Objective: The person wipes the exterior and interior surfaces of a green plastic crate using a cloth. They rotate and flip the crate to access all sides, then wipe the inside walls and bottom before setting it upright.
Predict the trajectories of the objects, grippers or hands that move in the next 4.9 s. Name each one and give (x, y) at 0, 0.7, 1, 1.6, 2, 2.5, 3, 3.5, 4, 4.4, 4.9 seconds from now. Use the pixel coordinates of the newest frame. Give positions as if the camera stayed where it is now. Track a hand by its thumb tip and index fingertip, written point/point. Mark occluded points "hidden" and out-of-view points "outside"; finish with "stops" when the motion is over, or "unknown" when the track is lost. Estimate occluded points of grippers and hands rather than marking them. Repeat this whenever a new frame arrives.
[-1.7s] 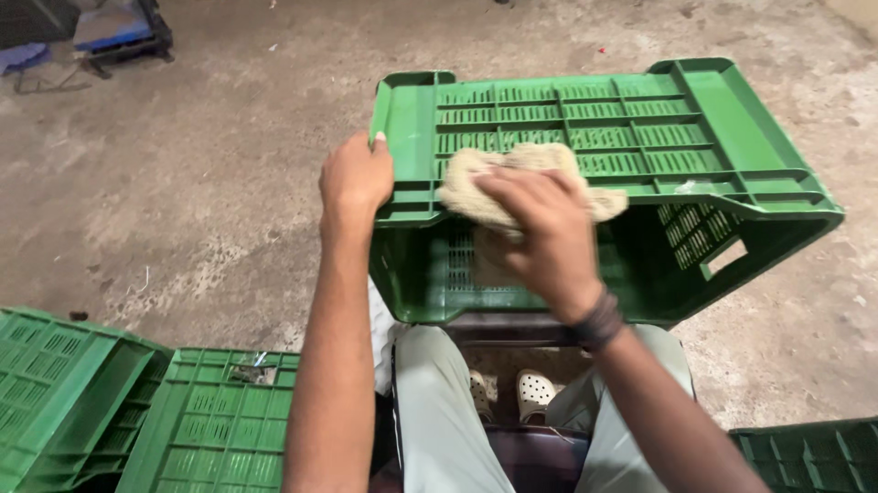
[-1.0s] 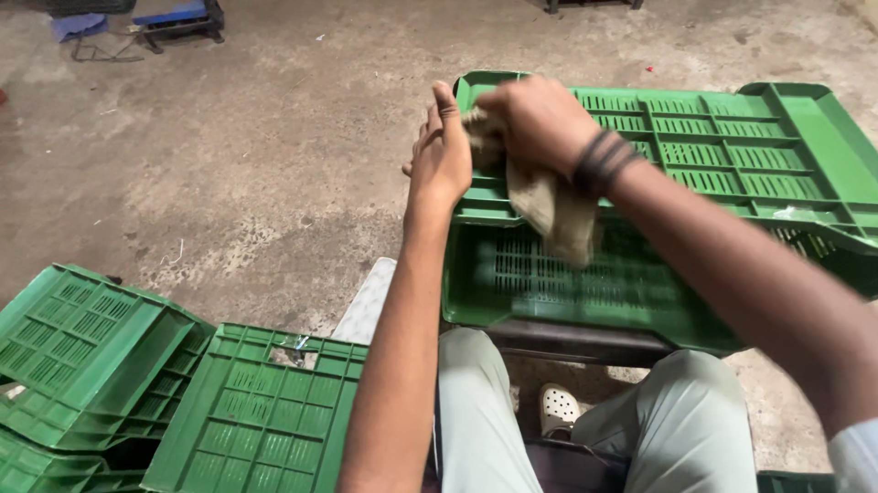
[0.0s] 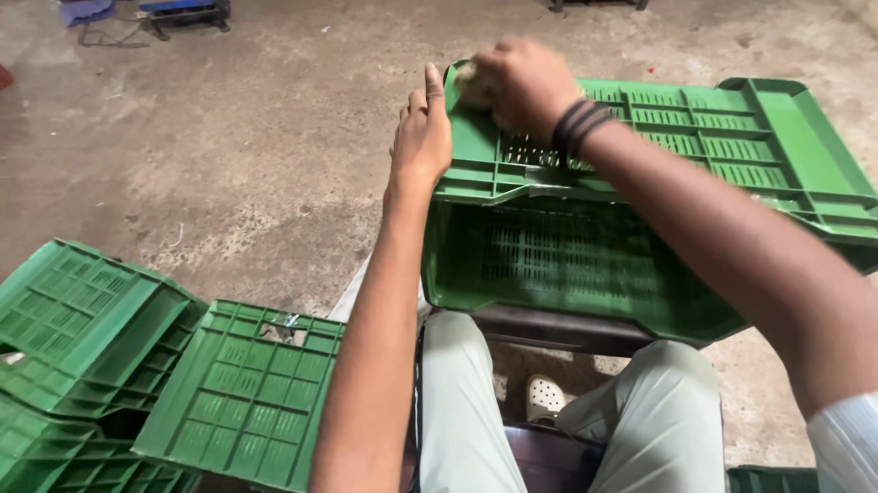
green plastic crate: (638, 203) (645, 194) (628, 193) (640, 192) (634, 188) (652, 192) (639, 189) (644, 185) (635, 184) (628, 185) (645, 188)
beige cleaning cloth: (487, 85) (655, 136) (828, 142) (597, 133) (866, 139) (620, 120) (769, 108) (586, 114) (609, 76) (710, 89) (595, 67)
left hand: (431, 76)/(423, 91) (446, 123)/(420, 107) (451, 106)/(430, 107) (451, 115)/(439, 106) (457, 99)/(444, 107) (470, 94)/(450, 78) (570, 111)/(539, 80) (540, 91)/(498, 63) (544, 94)/(492, 55) (543, 94)/(497, 58) (535, 90)/(490, 56)
right hand: (492, 96)/(482, 72) (690, 178)/(646, 146) (872, 164)/(866, 106) (593, 165)/(548, 144) (863, 181)/(854, 142) (593, 163)/(551, 136) (797, 124)/(777, 79) (559, 166)/(526, 145) (634, 92)/(611, 77) (722, 76)/(703, 48) (596, 106)/(554, 91)

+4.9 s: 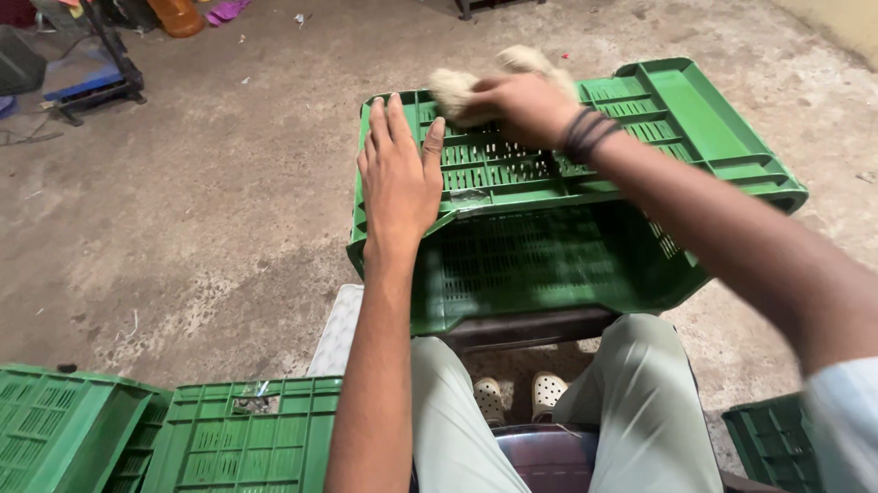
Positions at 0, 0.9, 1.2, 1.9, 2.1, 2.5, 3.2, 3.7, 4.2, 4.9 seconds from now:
green plastic crate: (562, 194) (567, 200) (567, 200) (584, 167) (572, 188) (509, 170) (545, 184) (539, 126) (569, 101) (567, 99)
beige cleaning cloth: (497, 85) (523, 170) (639, 260) (595, 347) (614, 330) (596, 276) (711, 166) (717, 107) (508, 96) (503, 85)
left hand: (438, 123)/(390, 97) (369, 124)/(371, 101) (316, 268)/(338, 253) (431, 192)/(424, 227) (442, 201)/(449, 243) (478, 229)/(486, 243) (531, 302)/(528, 291) (540, 221)/(538, 220) (543, 181)/(545, 174) (548, 194)/(545, 184)
right hand: (507, 119)/(464, 113) (536, 220)/(487, 207) (713, 286)/(715, 259) (621, 328)/(622, 307) (636, 317)/(650, 292) (564, 263)/(571, 199) (688, 146)/(688, 99) (698, 124)/(804, 25) (498, 127)/(472, 91) (502, 107)/(469, 78)

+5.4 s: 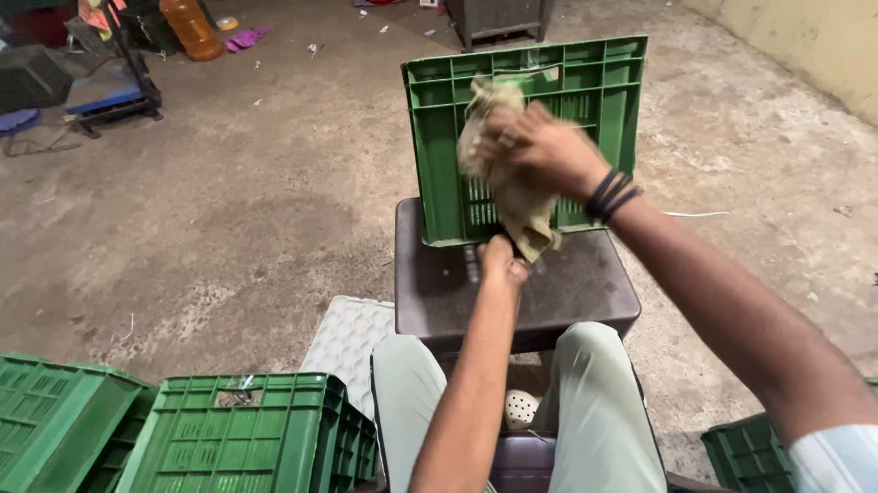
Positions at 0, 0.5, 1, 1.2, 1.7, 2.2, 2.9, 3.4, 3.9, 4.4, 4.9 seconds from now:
green plastic crate: (524, 140) (502, 121) (502, 127) (506, 123) (505, 139) (508, 139) (506, 146) (508, 150) stops
beige cleaning cloth: (505, 162) (486, 184) (520, 92) (531, 84) (522, 136) (577, 155) (596, 141) (592, 161) (594, 208) (567, 126) (454, 137)
left hand: (508, 226)/(512, 220) (479, 203)/(486, 198) (495, 219)/(496, 217) (497, 219)/(496, 214) (492, 230)/(494, 224) (498, 233)/(495, 227) (499, 236)/(497, 230) (498, 242)/(497, 238) (501, 242)/(498, 234) (502, 244)/(500, 238) (494, 248)/(496, 244)
right hand: (521, 164)/(479, 148) (487, 216)/(459, 197) (523, 89)/(517, 72) (542, 74)/(527, 55) (526, 166)/(511, 158) (588, 189)/(577, 153) (606, 161)/(594, 131) (617, 163)/(599, 129) (606, 236)/(587, 210) (588, 151)/(576, 111) (450, 149)/(435, 137)

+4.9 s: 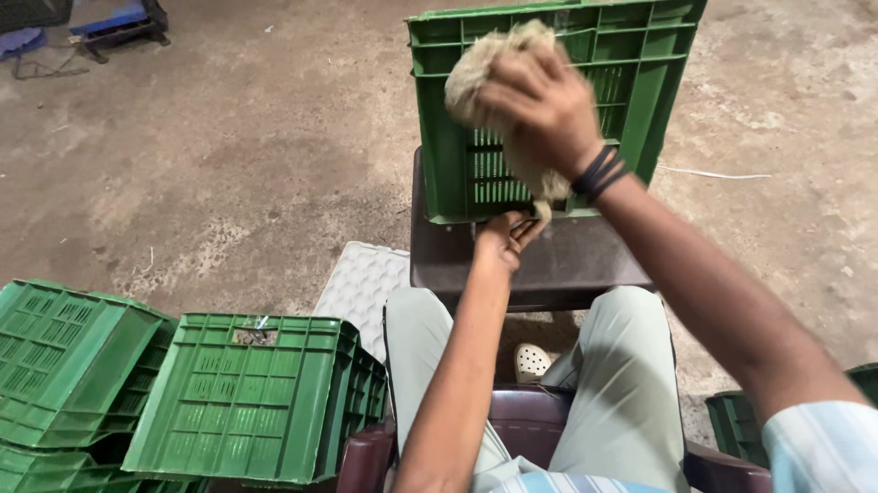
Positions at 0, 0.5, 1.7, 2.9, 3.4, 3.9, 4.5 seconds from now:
beige cleaning cloth: (501, 89) (501, 128) (523, 177) (475, 125) (525, 212) (566, 208) (501, 244)
left hand: (521, 213)/(524, 210) (505, 195)/(513, 185) (498, 200)/(508, 193) (521, 215)/(518, 206) (528, 223)/(522, 216) (529, 227)/(522, 214) (532, 250)/(517, 243)
right hand: (495, 103)/(481, 87) (493, 173)/(469, 166) (538, 212)/(514, 203) (455, 155)/(428, 143) (543, 241)/(520, 227) (560, 246)/(547, 213) (495, 271)/(479, 259)

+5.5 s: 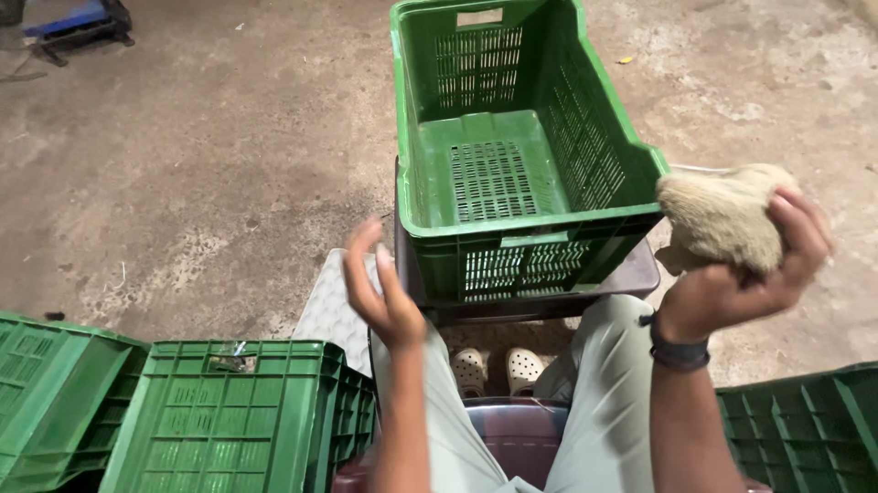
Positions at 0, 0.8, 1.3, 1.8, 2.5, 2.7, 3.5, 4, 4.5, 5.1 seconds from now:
green plastic crate: (519, 157) (519, 157) (487, 152) (492, 135) (501, 164) (515, 162) (529, 126) (526, 120) (542, 124) (535, 131)
beige cleaning cloth: (724, 219) (754, 55) (611, 139) (496, 148) (535, 166) (552, 157) (702, 39) (645, 208) (678, 85) (646, 202)
left hand: (383, 260)/(384, 237) (568, 316)/(593, 257) (365, 180)/(377, 205) (544, 314)/(562, 302) (502, 283)/(499, 279) (486, 282)/(489, 274) (508, 227)/(509, 219) (508, 218)/(507, 217) (517, 229)/(517, 226) (509, 234)/(514, 229)
right hand: (737, 230)/(762, 205) (796, 84)/(795, 32) (583, 136)/(577, 114) (481, 184)/(498, 138) (538, 206)/(529, 151) (554, 191)/(544, 142) (700, 93)/(683, 43) (653, 247)/(643, 207) (700, 73)/(696, 42) (706, 189)/(717, 149)

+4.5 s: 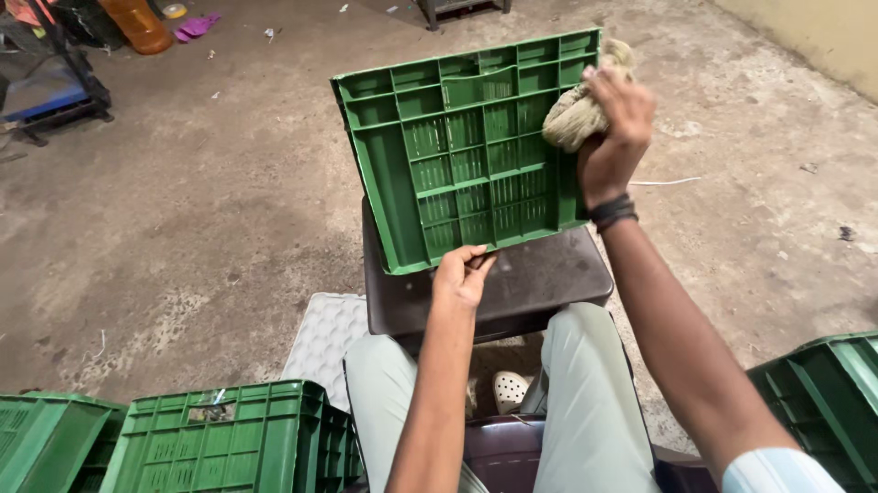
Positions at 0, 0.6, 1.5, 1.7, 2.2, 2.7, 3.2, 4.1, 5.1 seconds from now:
beige cleaning cloth: (583, 107) (576, 209) (526, 193) (533, 83) (523, 243) (491, 82) (498, 245) (432, 199) (380, 140)
left hand: (476, 248)/(476, 245) (469, 253)/(474, 248) (472, 255)/(474, 252) (473, 258)/(472, 253) (472, 257)/(479, 252) (475, 261)/(472, 257) (457, 240)/(468, 236) (454, 233)/(461, 226) (463, 239)/(468, 235)
right hand: (600, 95)/(589, 70) (622, 192)/(627, 157) (537, 158)/(540, 139) (574, 63)/(561, 17) (534, 275)/(510, 257) (499, 47)/(481, 27) (502, 280)/(473, 255) (432, 235)/(405, 210) (362, 143)/(355, 133)

